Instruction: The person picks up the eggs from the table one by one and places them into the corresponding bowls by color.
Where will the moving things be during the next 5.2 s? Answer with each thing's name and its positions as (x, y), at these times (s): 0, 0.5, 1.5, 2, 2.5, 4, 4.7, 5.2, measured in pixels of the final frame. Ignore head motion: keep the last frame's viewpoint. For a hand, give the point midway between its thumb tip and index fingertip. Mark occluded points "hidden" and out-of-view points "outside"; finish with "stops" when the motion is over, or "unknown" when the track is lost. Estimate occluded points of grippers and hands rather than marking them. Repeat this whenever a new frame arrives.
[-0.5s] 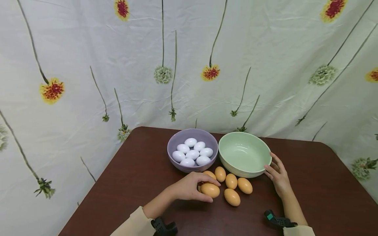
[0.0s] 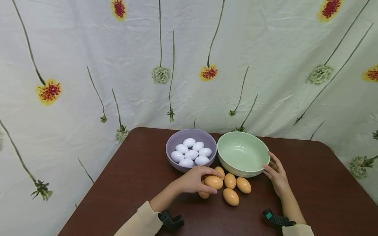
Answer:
brown egg: (213, 182) (220, 172) (230, 158) (240, 154) (244, 153) (251, 160) (252, 162) (241, 164)
left hand: (212, 184) (219, 174) (232, 160) (240, 155) (244, 155) (249, 164) (249, 164) (249, 159)

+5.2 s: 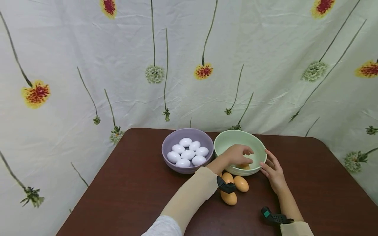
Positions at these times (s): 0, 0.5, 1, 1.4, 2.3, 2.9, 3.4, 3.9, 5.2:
left hand: (245, 157) (241, 156) (240, 163) (237, 167) (211, 180) (201, 186) (198, 190) (196, 195) (204, 189)

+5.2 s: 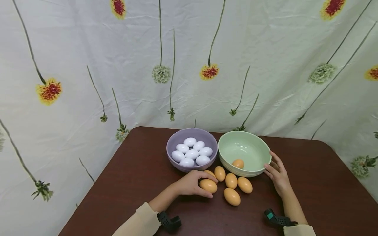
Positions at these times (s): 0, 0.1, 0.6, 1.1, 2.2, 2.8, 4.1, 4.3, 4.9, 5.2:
brown egg: (209, 186) (210, 184) (220, 175) (226, 159) (238, 151) (241, 152) (239, 155) (240, 155) (235, 150) (235, 150)
left hand: (207, 189) (209, 187) (219, 178) (225, 162) (237, 151) (238, 151) (234, 158) (235, 159) (238, 152) (238, 152)

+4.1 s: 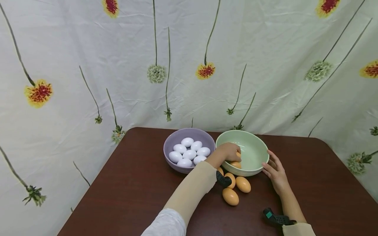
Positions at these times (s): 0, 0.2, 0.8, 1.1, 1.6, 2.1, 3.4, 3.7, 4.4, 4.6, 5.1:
brown egg: (208, 178) (208, 178) (208, 178) (208, 178) (208, 178) (208, 178) (207, 180) (206, 183) stops
left hand: (232, 157) (233, 159) (236, 151) (236, 151) (233, 157) (227, 164) (207, 181) (206, 183) (203, 188) stops

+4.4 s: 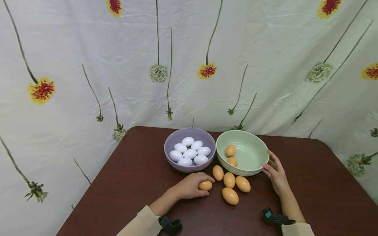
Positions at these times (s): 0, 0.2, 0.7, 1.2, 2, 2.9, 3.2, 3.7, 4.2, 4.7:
brown egg: (205, 186) (204, 185) (205, 184) (208, 182) (219, 165) (231, 151) (234, 151) (240, 152) stops
left hand: (204, 187) (202, 187) (201, 186) (205, 183) (217, 167) (228, 152) (232, 152) (236, 153) stops

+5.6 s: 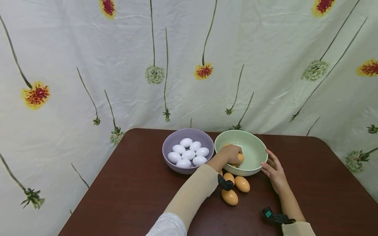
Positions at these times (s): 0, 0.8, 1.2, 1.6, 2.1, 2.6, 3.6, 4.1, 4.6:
left hand: (232, 159) (236, 155) (239, 153) (238, 154) (231, 156) (225, 162) (228, 196) (226, 202) (223, 203)

